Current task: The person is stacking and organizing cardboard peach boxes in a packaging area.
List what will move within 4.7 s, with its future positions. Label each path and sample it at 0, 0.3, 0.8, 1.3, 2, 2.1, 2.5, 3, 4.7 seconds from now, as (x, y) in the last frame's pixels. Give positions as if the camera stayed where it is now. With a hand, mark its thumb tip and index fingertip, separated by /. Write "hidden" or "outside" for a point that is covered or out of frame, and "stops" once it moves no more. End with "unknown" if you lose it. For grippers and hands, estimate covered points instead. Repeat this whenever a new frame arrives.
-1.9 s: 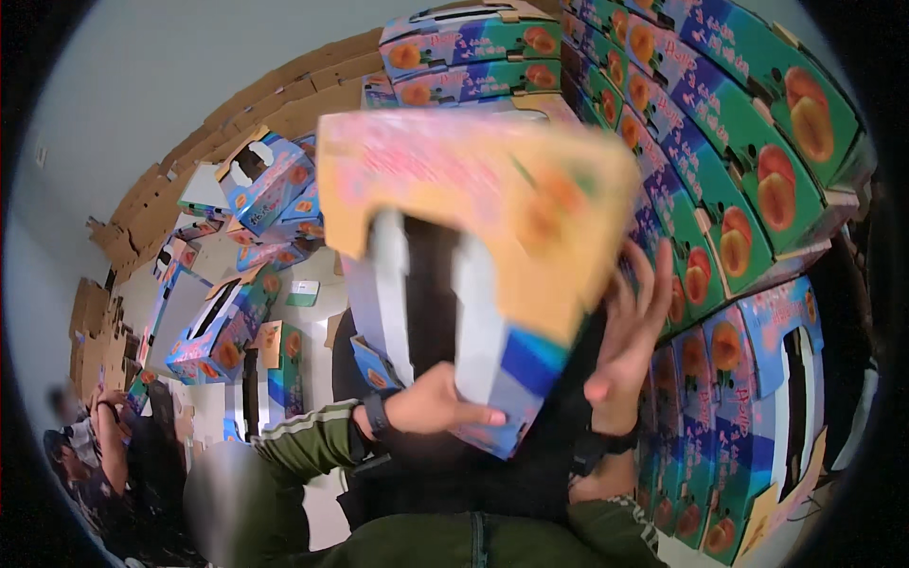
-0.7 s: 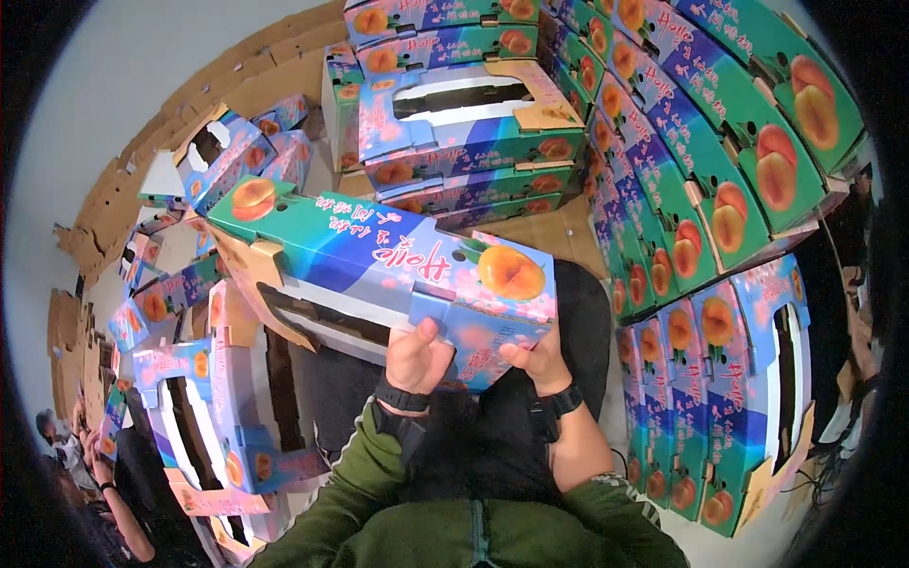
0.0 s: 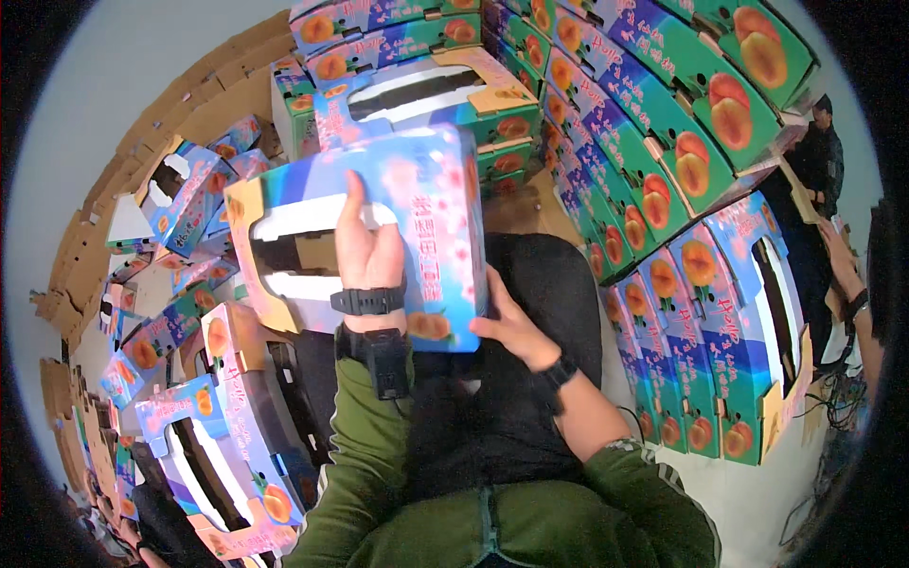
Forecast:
peach-print cardboard box: (362, 239) (423, 158) (400, 229) (439, 261) (427, 274) (429, 277) (426, 272) (411, 269) (869, 265)
left hand: (346, 175)/(368, 160) (241, 193)/(278, 116) (471, 368)/(459, 273) (431, 278)/(439, 218) (377, 227)/(393, 212) (411, 246)/(426, 237) (499, 305)/(494, 278) (371, 325)/(398, 276) (485, 327)/(479, 323)
right hand: (462, 334)/(480, 256) (517, 366)/(586, 236) (440, 233)/(487, 88) (441, 263)/(496, 150) (513, 313)/(516, 259) (513, 299)/(511, 262) (518, 300)/(514, 273) (623, 287)/(593, 266) (808, 435)/(828, 426)

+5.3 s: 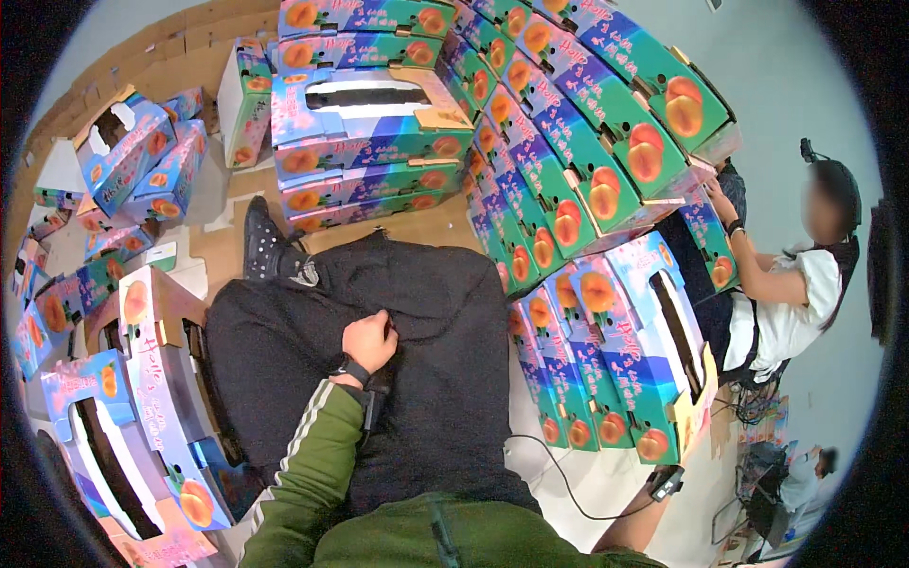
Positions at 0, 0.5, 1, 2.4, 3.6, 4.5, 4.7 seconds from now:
peach-print cardboard box: (173, 395) (173, 395) (173, 395) (173, 395) (155, 364) (328, 164) (308, 115)
left hand: (393, 329)/(385, 327) (394, 332)/(384, 327) (399, 326)/(390, 325) (406, 328)/(397, 329) (164, 348)/(102, 333) (227, 276)/(267, 259) (216, 246)/(267, 232)
right hand: (708, 374)/(709, 351) (708, 405)/(694, 414) (544, 247)/(536, 215) (533, 151)/(526, 110) (381, 292)/(379, 256) (366, 290)/(365, 259) (374, 289)/(374, 258)

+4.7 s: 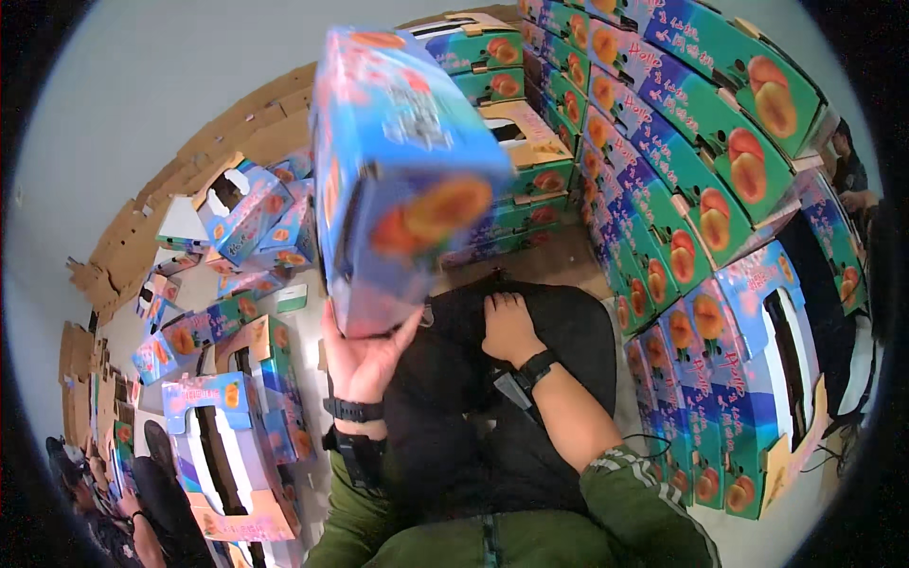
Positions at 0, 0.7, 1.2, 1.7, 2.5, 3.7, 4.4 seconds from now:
peach-print cardboard box: (398, 177) (379, 200) (415, 349) (434, 330) (438, 284) (831, 367) (793, 366)
left hand: (327, 300)/(376, 285) (293, 293)/(334, 274) (315, 335)/(333, 316) (325, 355)/(345, 298) (328, 427)/(340, 388) (481, 382)/(475, 377) (380, 372)/(372, 357)
right hand: (491, 329)/(491, 298) (481, 323)/(483, 298) (515, 335)/(479, 325) (542, 369)/(589, 230) (545, 359)/(552, 307) unknown

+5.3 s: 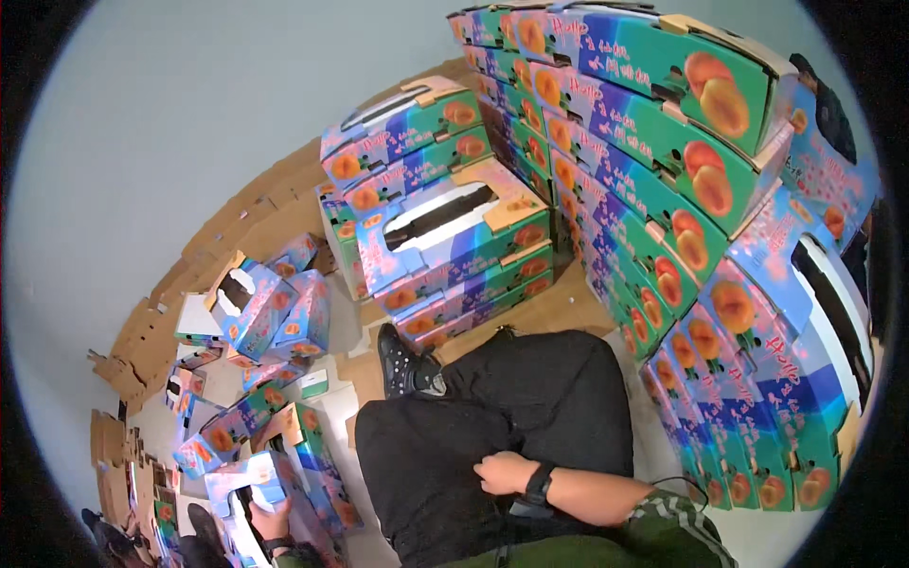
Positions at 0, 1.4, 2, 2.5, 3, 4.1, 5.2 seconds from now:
peach-print cardboard box: (259, 508) (360, 374) (258, 454) (336, 432) (317, 384) (462, 347) (420, 409)
left hand: (286, 502)/(263, 499) (444, 418)/(449, 383) (316, 410)/(321, 338) (384, 420)/(371, 337) (457, 392)/(381, 363) (518, 441)/(530, 414) (496, 441)/(503, 426)
right hand: (488, 480)/(484, 473) (494, 490)/(495, 479) (494, 488)/(502, 481) (498, 485)/(502, 479) (500, 488)/(506, 482) (540, 444)/(552, 390) (561, 420)/(575, 374)

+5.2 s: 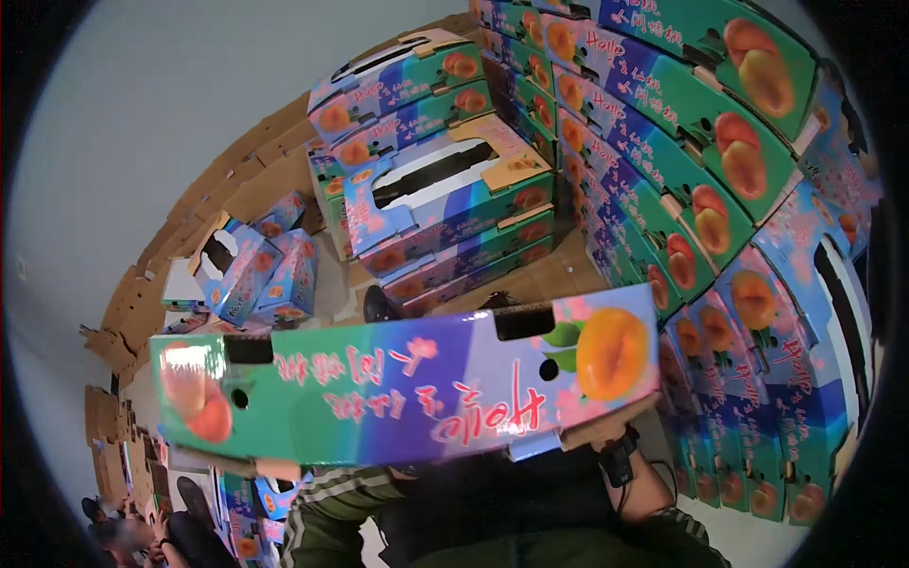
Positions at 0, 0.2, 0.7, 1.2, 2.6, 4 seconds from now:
peach-print cardboard box: (405, 386) (372, 411) (394, 301) (426, 283) (459, 313) (485, 344)
left hand: (487, 419)/(495, 403) (430, 412)/(438, 396) (440, 352)/(446, 337) (457, 380)/(466, 358) (519, 414)/(521, 373) (488, 485)/(473, 440)
right hand: (557, 398)/(574, 349) (556, 424)/(629, 337) (496, 441)/(510, 310) (517, 410)/(544, 300) (516, 412)/(542, 329) (602, 457)/(652, 366)

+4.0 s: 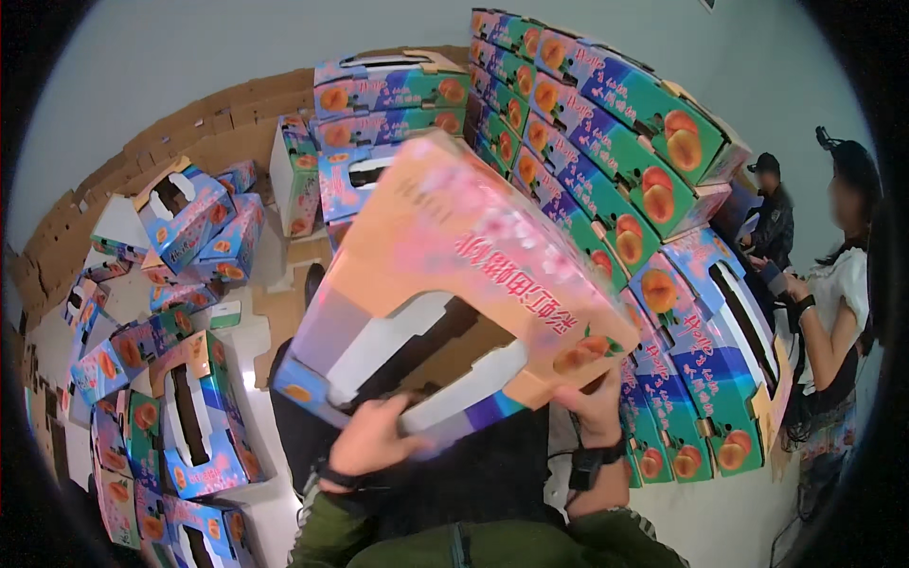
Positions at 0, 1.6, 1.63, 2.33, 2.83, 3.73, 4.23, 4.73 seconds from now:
peach-print cardboard box: (447, 305) (381, 327) (376, 330) (369, 337) (391, 327) (477, 335) (488, 330) (485, 324)
left hand: (436, 446)/(420, 403) (368, 254)/(410, 243) (341, 262)/(387, 239) (232, 364)/(239, 353) (309, 523)/(293, 448) (404, 396)/(417, 385) (444, 410)/(429, 372) (459, 431)/(446, 374)
right hand: (553, 394)/(583, 330) (504, 338)/(475, 352) (501, 339)/(474, 354) (493, 343)/(466, 359) (591, 316)/(546, 303) (571, 360)/(559, 354) (592, 347)/(594, 345) (544, 391)/(535, 351)

